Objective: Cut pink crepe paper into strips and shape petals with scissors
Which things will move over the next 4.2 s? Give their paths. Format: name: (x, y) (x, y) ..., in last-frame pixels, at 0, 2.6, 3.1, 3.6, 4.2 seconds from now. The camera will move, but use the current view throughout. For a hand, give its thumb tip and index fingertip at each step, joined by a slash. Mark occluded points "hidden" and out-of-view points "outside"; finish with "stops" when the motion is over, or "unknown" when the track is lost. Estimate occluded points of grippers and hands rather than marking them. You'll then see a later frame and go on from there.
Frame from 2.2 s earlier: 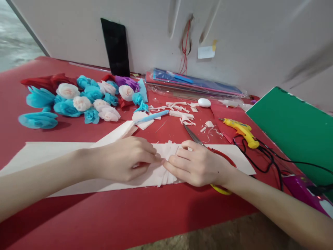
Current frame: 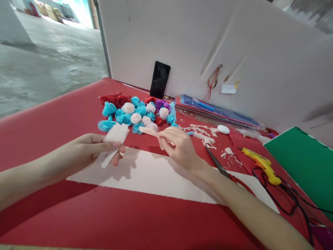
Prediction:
long pink crepe paper sheet: (159, 175) (149, 171) (148, 174) (156, 179) (156, 179)
bunch of narrow pink paper strips: (116, 142) hidden hidden (139, 143) (139, 143)
folded piece of pink crepe paper: (152, 132) (178, 150) stops
right hand: (161, 139)/(157, 141) (156, 151)/(154, 151) (151, 151)/(146, 155) (149, 155)/(136, 148) (150, 155)/(136, 140)

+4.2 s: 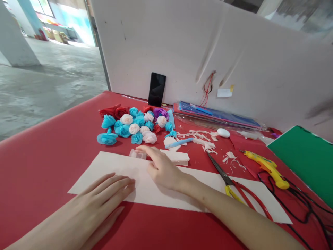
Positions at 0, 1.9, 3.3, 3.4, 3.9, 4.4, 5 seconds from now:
folded piece of pink crepe paper: (177, 158) (190, 147) (195, 177) (197, 177) (210, 181) (205, 171) (202, 171)
right hand: (149, 165)/(134, 151) (205, 150)/(201, 158) (210, 152)/(209, 161) (211, 151)/(210, 159) (223, 148)/(221, 158) (212, 164)/(211, 172) (212, 162)/(205, 171)

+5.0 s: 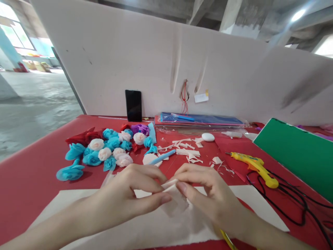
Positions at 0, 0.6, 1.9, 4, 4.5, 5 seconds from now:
scissors with yellow and red handles: (224, 229) (224, 229) (224, 229) (224, 229) (224, 229) (228, 205)
folded piece of pink crepe paper: (173, 193) (168, 184) (178, 193) (177, 189) (176, 188) (175, 191)
left hand: (169, 193)/(165, 215) (169, 183)/(163, 207) (174, 190)/(162, 215) (179, 198)/(185, 191) (176, 194)/(179, 187) (176, 195)/(178, 191)
right hand: (177, 184)/(167, 199) (172, 184)/(166, 191) (181, 175)/(182, 193) unknown

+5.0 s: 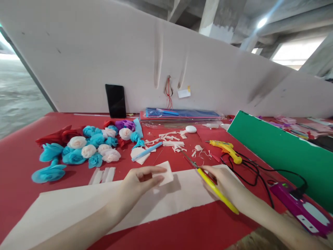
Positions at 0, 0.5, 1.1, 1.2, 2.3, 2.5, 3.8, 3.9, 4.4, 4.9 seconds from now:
scissors with yellow and red handles: (204, 175) (192, 161) (192, 166) (192, 166) (191, 167) (191, 166) (190, 169) (190, 170) (190, 168) (193, 159)
folded piece of pink crepe paper: (163, 173) (166, 123) (173, 132) (172, 132) (172, 133) (173, 133) (176, 139) (175, 140) (176, 144) (174, 146)
left hand: (164, 175)/(165, 173) (170, 122)/(159, 109) (176, 130)/(171, 128) (176, 130)/(171, 127) (176, 130)/(171, 128) (177, 131)/(172, 131) (180, 142)/(177, 157) (180, 142)/(178, 157) (182, 146)/(178, 163) (180, 147)/(179, 162)
right hand: (202, 181)/(200, 183) (186, 182)/(182, 172) (186, 183)/(182, 174) (186, 182)/(183, 175) (185, 177)/(184, 179) (186, 174)/(185, 177) (182, 182)/(179, 182) (182, 177)/(179, 182) (181, 177)/(184, 188) (187, 176)/(179, 174)

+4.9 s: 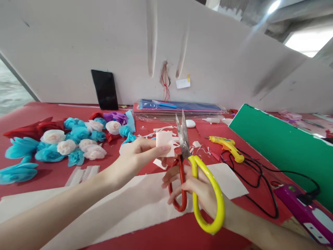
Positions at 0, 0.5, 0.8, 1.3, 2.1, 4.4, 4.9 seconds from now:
scissors with yellow and red handles: (188, 160) (184, 181) (183, 190) (181, 192) (182, 194) (185, 195) (188, 180)
folded piece of pink crepe paper: (165, 144) (145, 145) (145, 146) (150, 149) (147, 147) (149, 156) (149, 152)
left hand: (172, 146)/(171, 164) (152, 146)/(151, 172) (152, 146)/(153, 172) (158, 150)/(157, 179) (156, 149)/(153, 180) (158, 157)/(145, 187) (156, 156)/(157, 191)
right hand: (180, 181)/(170, 179) (170, 190)/(168, 186) (167, 197)/(164, 189) (170, 197)/(163, 189) (168, 202)/(160, 193) (161, 204)/(162, 199) unknown

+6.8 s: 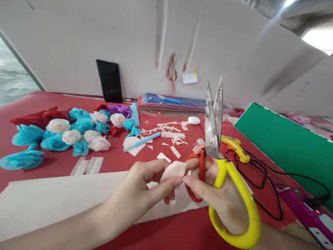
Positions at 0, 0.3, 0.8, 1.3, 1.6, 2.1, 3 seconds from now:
scissors with yellow and red handles: (214, 157) (209, 153) (215, 158) (215, 156) (198, 177) (191, 195) (190, 198)
folded piece of pink crepe paper: (174, 173) (174, 173) (176, 181) (172, 171) (156, 145) (155, 145) (157, 149)
left hand: (183, 179)/(175, 193) (184, 180)/(177, 198) (190, 190)/(181, 217) (183, 176)/(181, 207) (170, 152)/(168, 193) (167, 150)/(169, 181) (168, 152)/(166, 188)
right hand: (182, 177)/(189, 172) (183, 172)/(183, 174) (184, 178)/(190, 180) (190, 166)/(190, 167) (186, 204)/(175, 177) (176, 209)/(163, 188) (172, 205)/(167, 201)

